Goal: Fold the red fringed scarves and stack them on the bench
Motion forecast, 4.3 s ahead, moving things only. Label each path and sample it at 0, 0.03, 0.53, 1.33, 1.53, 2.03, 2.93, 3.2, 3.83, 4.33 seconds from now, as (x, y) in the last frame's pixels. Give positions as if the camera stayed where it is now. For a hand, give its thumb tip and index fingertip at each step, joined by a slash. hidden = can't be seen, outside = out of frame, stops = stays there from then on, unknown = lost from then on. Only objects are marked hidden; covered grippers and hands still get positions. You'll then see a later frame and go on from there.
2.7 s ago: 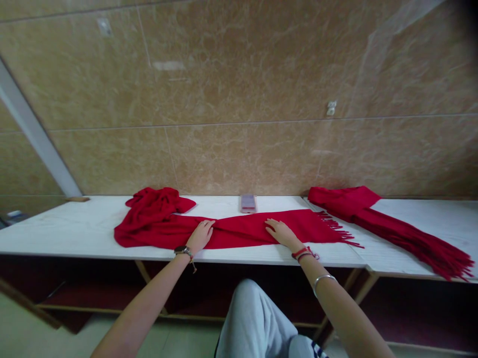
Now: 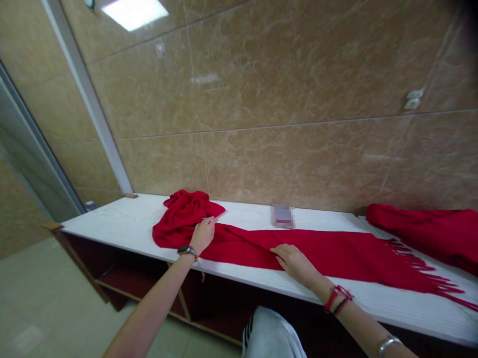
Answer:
red fringed scarf: (240, 246) (239, 245) (232, 246) (235, 248) (239, 248) (238, 246) (237, 245) (238, 245) (244, 248) (250, 249)
left hand: (213, 226)/(218, 221) (208, 225)/(213, 219) (192, 218)/(189, 206) (193, 220)/(202, 210) (211, 224)/(215, 224) (212, 227)/(216, 228) (203, 220)/(209, 222) (194, 223)/(202, 227) (230, 231)/(230, 230) (236, 241)/(239, 240)
right hand: (277, 257)/(268, 253) (277, 257)/(268, 252) (255, 250)/(247, 242) (264, 242)/(258, 240) (263, 242)/(257, 240) (261, 244)/(255, 242) (261, 243)/(255, 241) (261, 248)/(253, 245) (277, 239)/(270, 229) (281, 245)/(276, 230)

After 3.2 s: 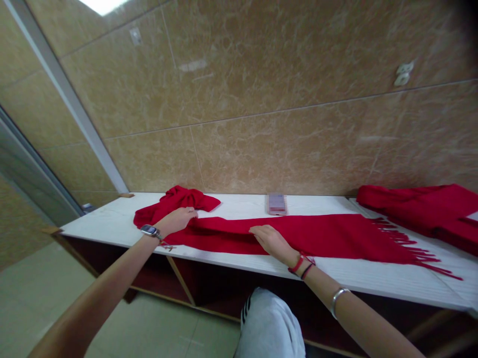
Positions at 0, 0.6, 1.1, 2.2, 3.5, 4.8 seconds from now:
red fringed scarf: (233, 236) (240, 238) (246, 238) (253, 233) (258, 233) (261, 232)
left hand: (189, 219)/(198, 221) (226, 223)/(226, 222) (231, 232)/(234, 231) (246, 232)/(248, 221) (263, 230)/(262, 219) unknown
right hand: (255, 236)/(247, 235) (270, 227)/(264, 218) (275, 232)/(270, 218) (275, 233)/(269, 224) (334, 223)/(326, 217) (344, 229)/(337, 222)

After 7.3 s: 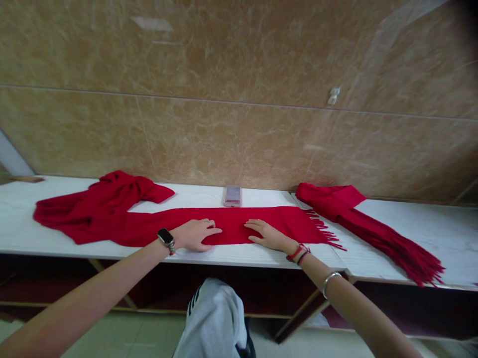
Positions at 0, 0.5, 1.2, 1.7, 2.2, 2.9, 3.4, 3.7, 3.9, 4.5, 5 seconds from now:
left hand: (212, 247)/(223, 232) (203, 231)/(219, 227) (228, 234)/(231, 232) (225, 238)/(230, 238) (239, 237)/(243, 232) (237, 236)/(240, 231) (235, 238)/(244, 229) (235, 236)/(242, 228) (235, 236)/(242, 227) (237, 238)/(242, 228) (238, 243)/(242, 230)
right hand: (249, 238)/(243, 226) (242, 246)/(230, 232) (241, 230)/(239, 232) (252, 235)/(245, 235) (249, 237)/(247, 236) (256, 229)/(254, 232) (278, 234)/(271, 232) (246, 237)/(243, 234) (252, 233)/(250, 235) (266, 241)/(260, 232) (255, 241)/(251, 226)

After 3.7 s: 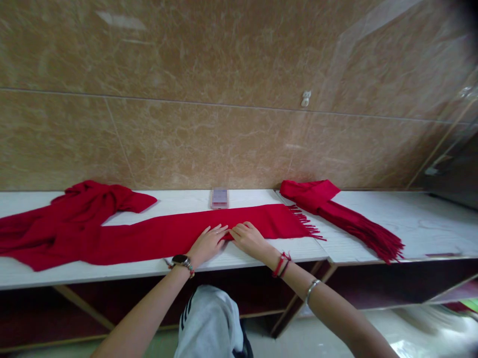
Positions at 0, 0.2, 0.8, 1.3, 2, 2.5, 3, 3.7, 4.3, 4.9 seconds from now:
left hand: (224, 240)/(231, 230) (225, 240)/(231, 230) (226, 241)/(231, 230) (227, 247)/(231, 233) (214, 241)/(215, 225) (212, 241)/(214, 226) (212, 241)/(213, 226) (215, 244)/(216, 230) (193, 234)/(195, 222) (186, 236)/(188, 225)
right hand: (236, 239)/(233, 236) (241, 235)/(239, 236) (255, 240)/(248, 233) (245, 242)/(240, 227) (236, 237)/(234, 222) (283, 226)/(275, 223) (238, 227)/(234, 214) (230, 234)/(226, 222) (219, 226)/(218, 220) (210, 232)/(205, 223)

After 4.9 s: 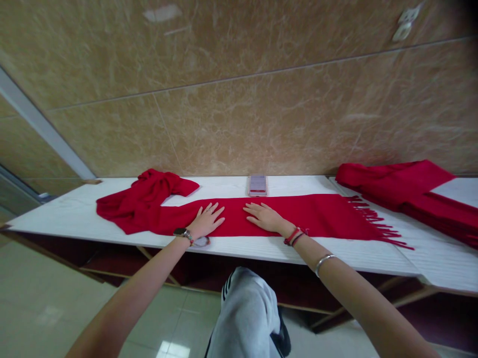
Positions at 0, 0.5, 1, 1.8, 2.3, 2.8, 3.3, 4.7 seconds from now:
left hand: (224, 220)/(225, 209) (212, 227)/(224, 222) (215, 223)/(219, 221) (217, 223)/(219, 222) (217, 224)/(218, 225) (213, 230)/(219, 229) (211, 226)/(220, 226) (211, 209)/(211, 202)
right hand: (247, 218)/(242, 209) (242, 225)/(236, 216) (243, 226)/(239, 225) (244, 223)/(242, 223) (228, 227)/(228, 226) (231, 230)/(227, 231) (231, 235)/(226, 236) (231, 233)/(225, 236)

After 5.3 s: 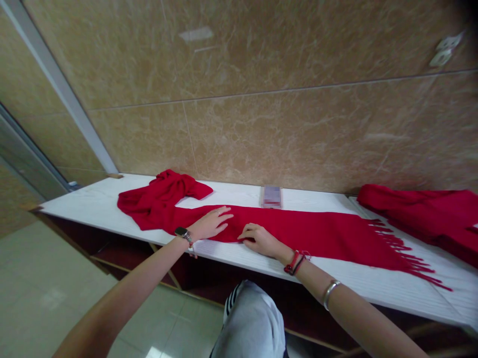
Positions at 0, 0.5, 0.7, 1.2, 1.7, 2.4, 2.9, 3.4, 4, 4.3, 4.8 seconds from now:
left hand: (226, 225)/(233, 218) (221, 237)/(227, 238) (220, 238)/(230, 241) (223, 226)/(231, 227) (234, 227)/(235, 216) (235, 228)/(235, 215) (233, 227)/(235, 215) (234, 227)/(236, 215) (240, 223)/(242, 212) (252, 210)/(255, 206) (258, 208)/(256, 209)
right hand: (244, 240)/(237, 241) (244, 244)/(236, 245) (245, 245)/(235, 247) (244, 234)/(238, 228) (239, 232)/(240, 217) (301, 230)/(296, 221) (307, 223)/(301, 216) (317, 219)/(316, 208) (272, 248)/(264, 235) (266, 244)/(258, 239) (261, 238)/(259, 236)

